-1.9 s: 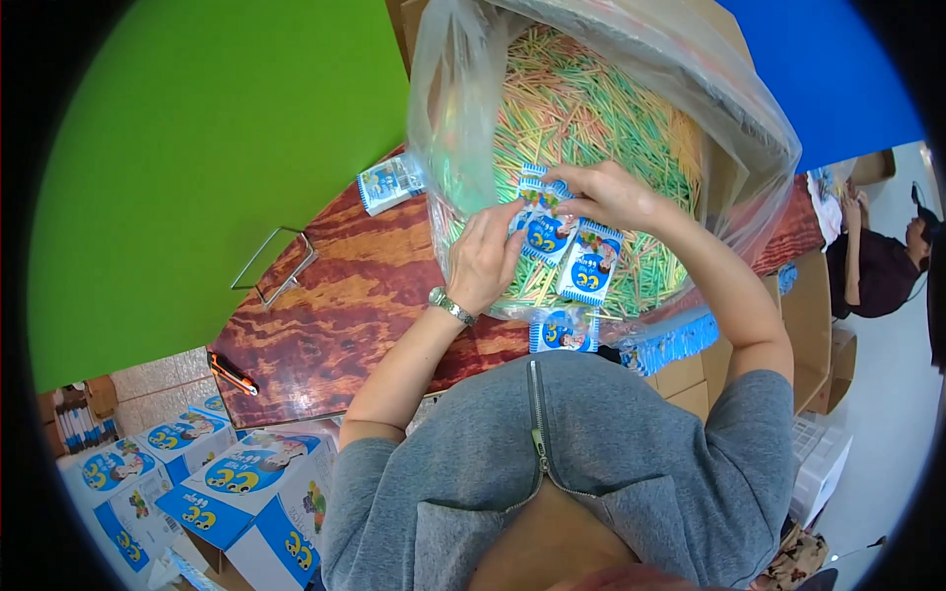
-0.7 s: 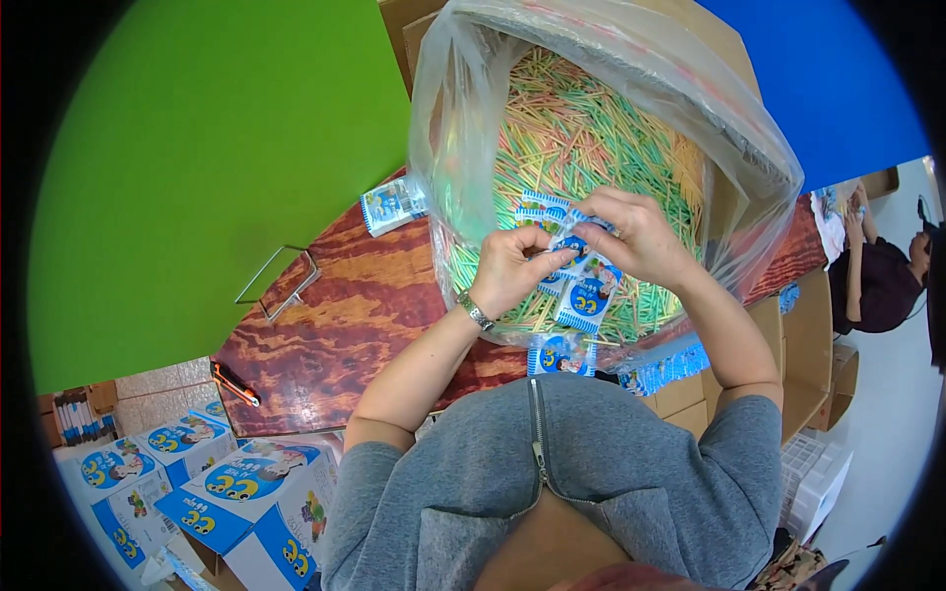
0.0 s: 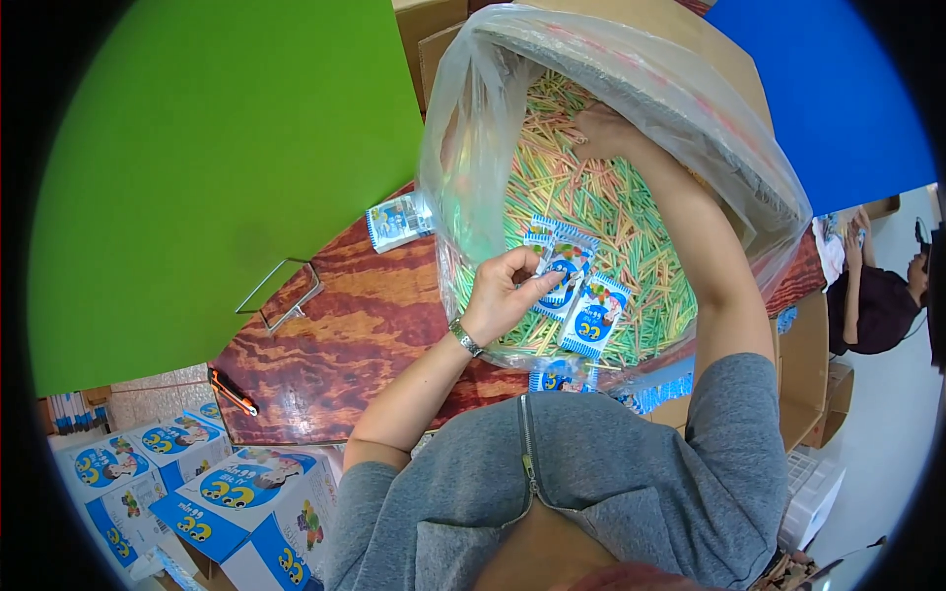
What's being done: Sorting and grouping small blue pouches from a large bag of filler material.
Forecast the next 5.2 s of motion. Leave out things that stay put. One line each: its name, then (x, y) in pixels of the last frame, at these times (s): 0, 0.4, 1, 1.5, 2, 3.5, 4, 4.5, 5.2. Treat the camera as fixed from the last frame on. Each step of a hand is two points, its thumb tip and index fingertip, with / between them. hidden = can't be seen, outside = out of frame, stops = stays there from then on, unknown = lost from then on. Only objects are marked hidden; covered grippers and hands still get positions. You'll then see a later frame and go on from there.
blue and white pouch: (566, 266) (564, 264) (569, 209) (583, 141) (575, 135) (564, 225) (566, 244) (556, 250) (552, 239)
bunch of yellow candy sticks: hidden hidden (608, 134) (600, 221) (600, 225) (651, 197) (592, 181) (583, 222) (601, 221)
left hand: (555, 279)/(543, 279) (556, 277)/(543, 277) (569, 220)/(562, 228) (568, 137)/(582, 136) (571, 130)/(578, 136) (559, 241)/(547, 237) (559, 248)/(565, 243) (562, 265)/(551, 263) (541, 251)/(530, 244)
right hand: (581, 150)/(585, 131) (577, 152)/(586, 139) (606, 125)/(604, 115) (598, 198)/(582, 215) (582, 218)/(578, 233) (636, 216)/(642, 222) (594, 190)/(579, 216) (580, 245)/(576, 229) (596, 244)/(552, 182)

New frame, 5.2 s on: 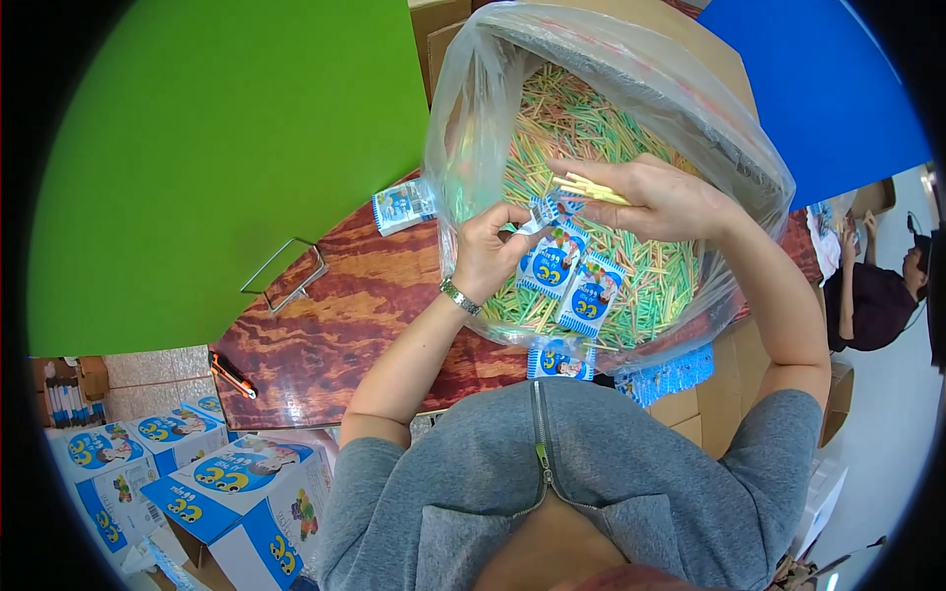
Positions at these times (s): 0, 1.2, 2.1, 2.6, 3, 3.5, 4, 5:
blue and white pouch: (547, 213) (538, 212) (528, 220) (534, 221) (541, 223) (550, 187) (536, 201) (554, 208)
bunch of yellow candy sticks: (591, 189) (584, 194) (584, 201) (580, 205) (573, 214) hidden hidden hidden
left hand: (538, 230)/(527, 223) (536, 226)/(525, 218) (522, 229)/(514, 218) (514, 231)/(516, 220) (523, 239)/(524, 223) (554, 201)/(545, 198) (533, 219)/(526, 218) (549, 227)/(541, 227)
right hand: (587, 211)/(545, 155) (587, 219)/(540, 152) (593, 235)/(553, 181) (597, 232)/(559, 175) (594, 231)/(558, 171) (597, 178)/(555, 128) (586, 181)/(599, 174) (590, 155)/(586, 146)

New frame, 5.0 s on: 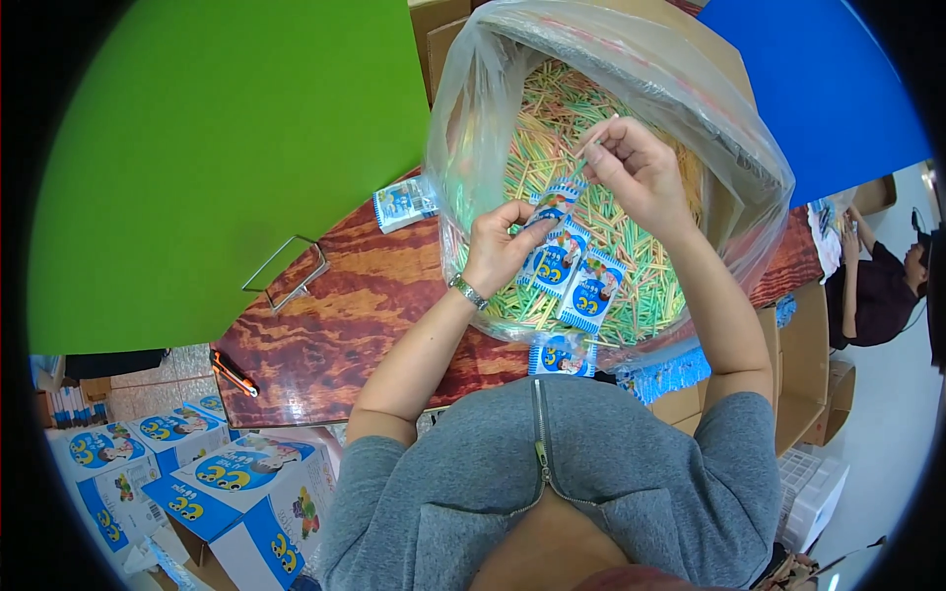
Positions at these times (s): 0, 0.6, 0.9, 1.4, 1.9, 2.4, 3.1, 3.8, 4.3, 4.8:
blue and white pouch: (554, 204) (552, 216) (533, 194) (545, 212) (525, 212) (522, 225) (556, 256) (562, 241) (562, 241) hidden
blue and white pouch: (591, 291) (591, 291) (591, 291) (591, 291) (591, 291) (591, 291) (591, 291) (601, 271) (586, 277) (597, 250)
single pink candy stick: (596, 137) (573, 160) (562, 165) hidden hidden hidden hidden hidden hidden hidden
left hand: (550, 223)/(541, 223) (554, 230)/(549, 230) (532, 217)/(530, 216) (549, 228)/(544, 224) (524, 226)/(520, 226) (526, 232)/(528, 225) (533, 286)/(525, 261) (571, 280)/(571, 256) (579, 279)/(572, 283) (591, 273)/(572, 266)
right hand: (589, 151)/(586, 142) (579, 171)/(574, 130) (588, 171)/(574, 155) (627, 197)/(615, 193) (593, 163)/(576, 153) (557, 206)/(529, 181) (569, 238)/(566, 211) (625, 262)/(619, 249) (589, 265)/(594, 257) (602, 253)/(597, 239)

